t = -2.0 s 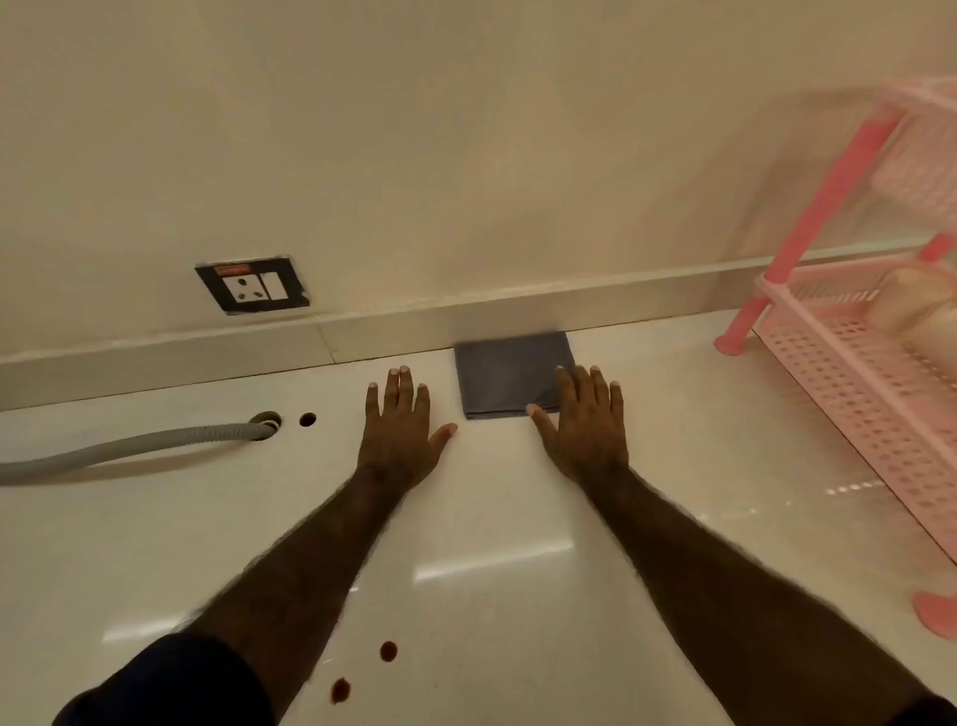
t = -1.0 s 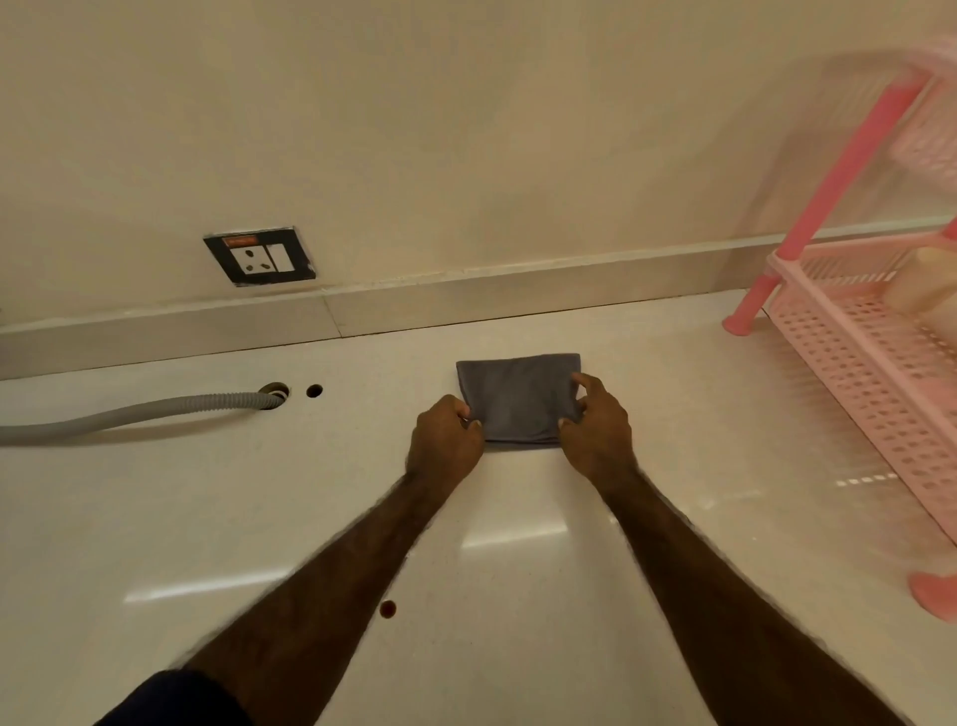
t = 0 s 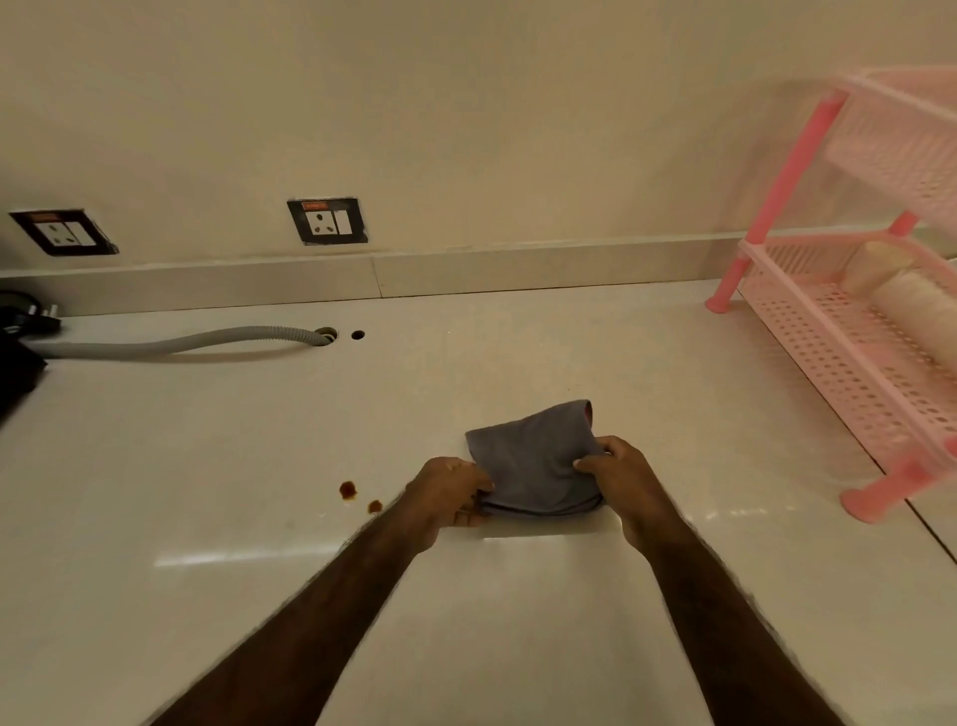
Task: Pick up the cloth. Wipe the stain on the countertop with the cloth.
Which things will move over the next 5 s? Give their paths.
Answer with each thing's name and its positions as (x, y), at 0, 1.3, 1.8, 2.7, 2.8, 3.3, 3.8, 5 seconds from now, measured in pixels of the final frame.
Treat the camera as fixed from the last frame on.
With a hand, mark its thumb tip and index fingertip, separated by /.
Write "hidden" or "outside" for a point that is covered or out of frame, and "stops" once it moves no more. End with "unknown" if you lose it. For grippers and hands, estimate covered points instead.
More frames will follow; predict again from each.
gray folded cloth: (537, 461) (507, 527) (452, 547) (400, 509) (402, 538) (406, 518) (411, 504) (447, 550)
left hand: (488, 488)/(485, 486) (310, 494)/(304, 483) (254, 507)/(220, 476) stops
right hand: (579, 460)/(578, 451) (474, 507)/(523, 473) (415, 564)/(454, 494) (360, 518)/(404, 466) (371, 556)/(402, 491) (372, 549)/(407, 473) (354, 534)/(408, 460) (413, 600)/(433, 503)

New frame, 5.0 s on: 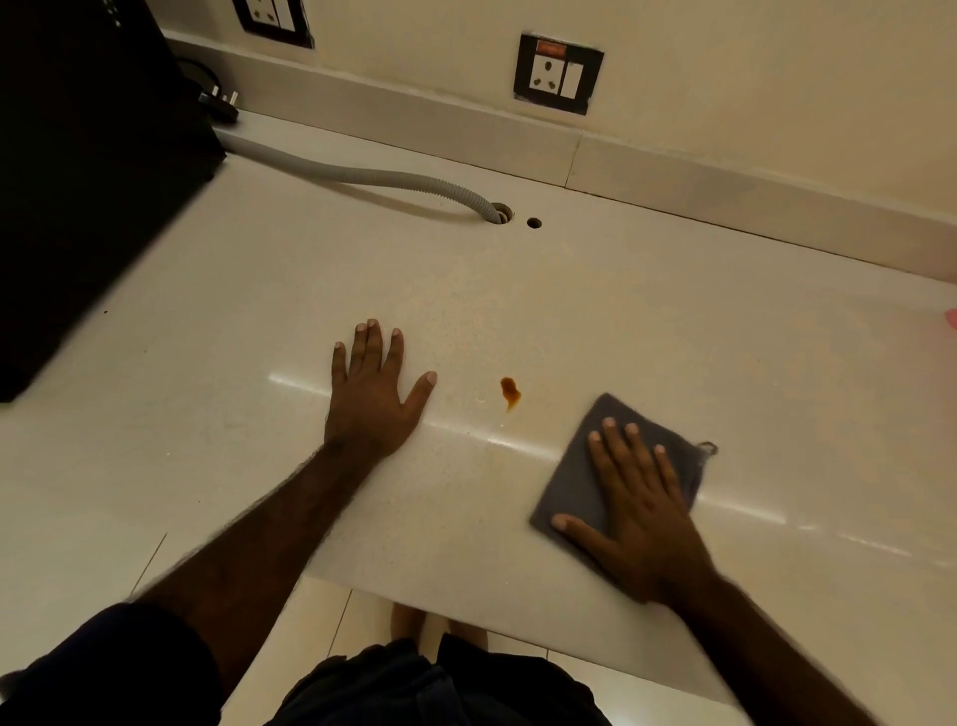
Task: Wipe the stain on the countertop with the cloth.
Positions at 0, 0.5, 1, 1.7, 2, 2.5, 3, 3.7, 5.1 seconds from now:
gray folded cloth: (618, 485) (591, 476) (552, 477) (585, 438) (519, 409) (514, 388) (522, 378) (550, 383) (494, 406)
left hand: (427, 373)/(391, 328) (427, 373)/(391, 328) (427, 372)/(390, 329) (418, 375)/(388, 333) (392, 384)/(372, 343) (388, 385)/(366, 344) (394, 383)/(362, 343) (396, 383)/(364, 342) (483, 432)/(462, 381)
right hand: (564, 515)/(603, 432) (546, 507)/(588, 421) (494, 518)/(539, 425) (526, 462)/(568, 382) (458, 445)/(503, 365) (447, 422)/(498, 349) (461, 396)/(510, 332) (484, 394)/(524, 333) (497, 396)/(490, 353)

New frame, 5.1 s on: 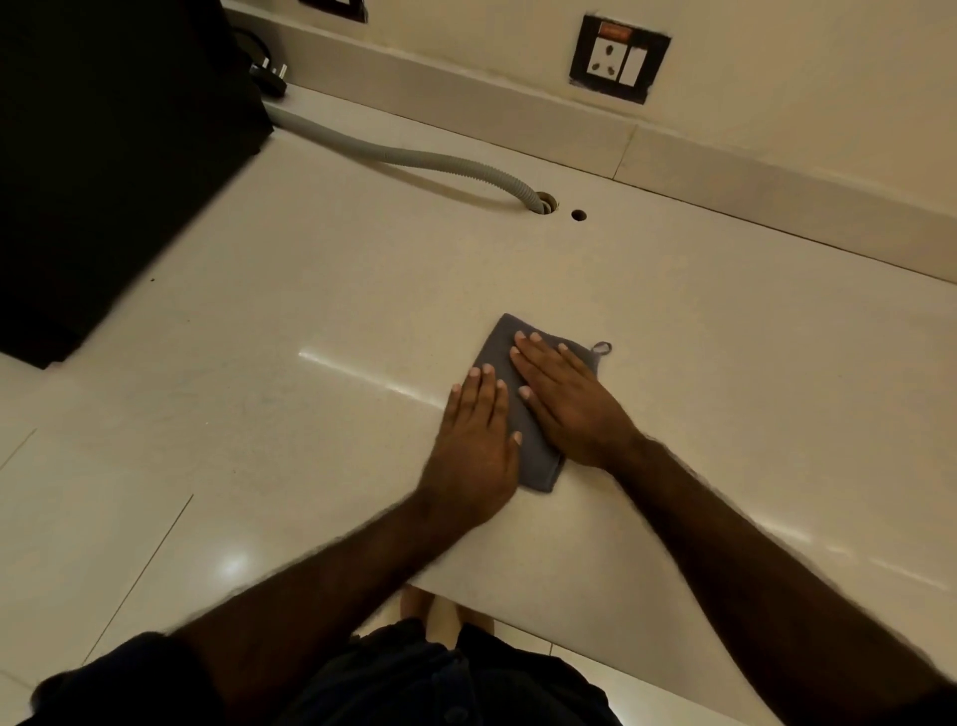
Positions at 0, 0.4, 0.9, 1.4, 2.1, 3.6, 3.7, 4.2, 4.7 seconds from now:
gray folded cloth: (528, 401) (546, 445) (562, 363) (466, 366) (471, 350) (671, 522) (687, 480) (688, 520) (684, 426)
left hand: (516, 427)/(497, 374) (531, 460)/(510, 402) (534, 360)/(521, 319) (439, 384)/(422, 336) (443, 367)/(427, 324) (655, 526)/(650, 459) (667, 484)/(663, 425) (661, 531)/(662, 465) (656, 425)/(661, 375)
right hand: (532, 391)/(527, 347) (547, 468)/(556, 414) (548, 369)/(574, 329) (456, 386)/(483, 337) (465, 361)/(481, 313) (672, 524)/(700, 475) (685, 484)/(712, 441) (684, 535)/(720, 490) (680, 427)/(713, 394)

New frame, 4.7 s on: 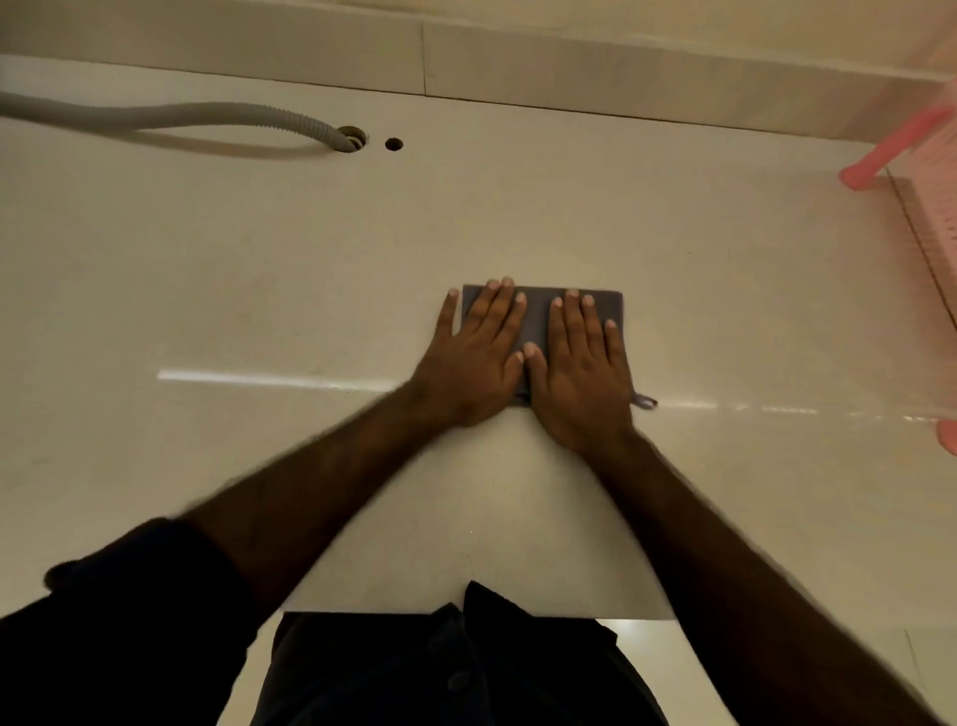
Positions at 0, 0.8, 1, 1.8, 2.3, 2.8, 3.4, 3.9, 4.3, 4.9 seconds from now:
gray folded cloth: (543, 346) (512, 341) (467, 295) (349, 394) (314, 287) (479, 377) (560, 295) (397, 247) (312, 298) (350, 447)
left hand: (514, 353)/(509, 299) (491, 349)/(476, 296) (446, 305)/(429, 256) (299, 431)/(254, 381) (298, 300)/(252, 257) (449, 393)/(420, 329) (528, 300)/(514, 246) (359, 264)/(333, 219) (276, 331)/(239, 287) (306, 484)/(254, 432)
right hand: (536, 349)/(565, 304) (511, 346)/(534, 298) (460, 302)/(484, 255) (334, 428)/(334, 363) (319, 303)/(324, 251) (479, 402)/(497, 342) (559, 304)/(589, 264) (378, 261)/(404, 210) (301, 328)/(321, 268) (318, 465)/(335, 392)

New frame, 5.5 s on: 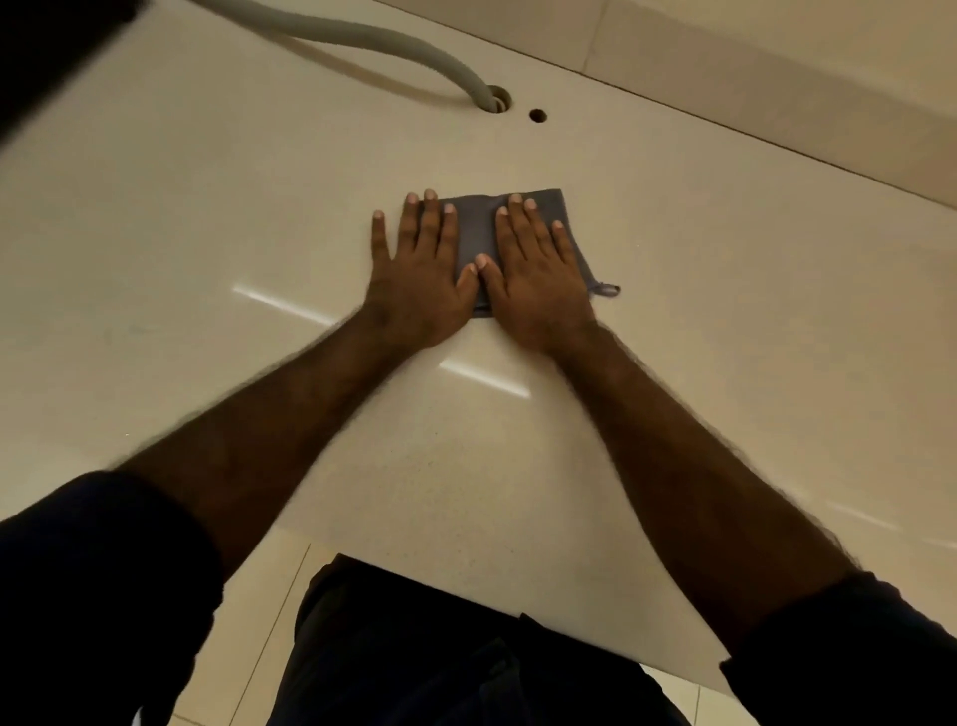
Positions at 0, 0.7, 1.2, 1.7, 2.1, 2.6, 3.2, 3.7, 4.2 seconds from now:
gray folded cloth: (496, 254) (561, 324) (445, 379) (567, 518) (682, 579) (775, 476) (688, 360) (602, 284) (610, 258)
left hand: (477, 269)/(448, 212) (520, 335)/(504, 270) (392, 404)/(366, 332) (528, 525)/(519, 433) (635, 569)/(646, 476) (736, 456)/(748, 384) (630, 345)/(630, 283) (433, 268)/(415, 210) (429, 265)/(412, 207)
right hand: (495, 262)/(520, 213) (543, 327)/(579, 279) (415, 398)/(455, 336) (548, 534)/(599, 473) (653, 593)/(714, 546) (751, 464)/(813, 440) (658, 352)/(722, 323) (538, 288)/(614, 237) (541, 269)/(606, 208)

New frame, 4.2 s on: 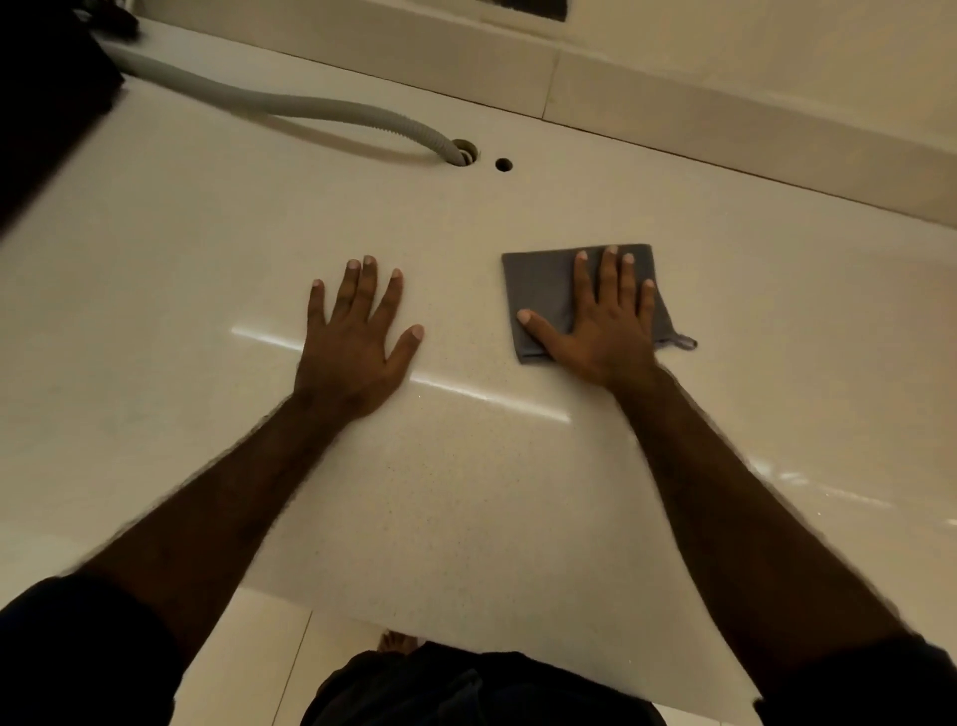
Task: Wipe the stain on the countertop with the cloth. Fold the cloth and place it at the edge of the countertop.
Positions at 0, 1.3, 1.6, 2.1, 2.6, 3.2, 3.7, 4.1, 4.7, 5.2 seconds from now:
gray folded cloth: (585, 302) (446, 400) (420, 300) (329, 443) (453, 511) (517, 509) (711, 535) (702, 410) (651, 384) (651, 392)
left hand: (412, 326)/(392, 271) (258, 371)/(234, 333) (235, 388)/(210, 350) (223, 415)/(198, 373) (462, 510)/(446, 443) (527, 521)/(520, 447) (716, 543)/(730, 475) (700, 419)/(712, 359) (595, 335)/(588, 303) (602, 332)/(597, 317)
right hand: (520, 319)/(577, 254) (409, 452)/(430, 350) (356, 335)/(403, 257) (269, 514)/(291, 401) (434, 556)/(467, 455) (544, 548)/(561, 476) (722, 573)/(755, 516) (697, 428)/(739, 389) (693, 365)/(751, 353) (702, 393)/(722, 397)

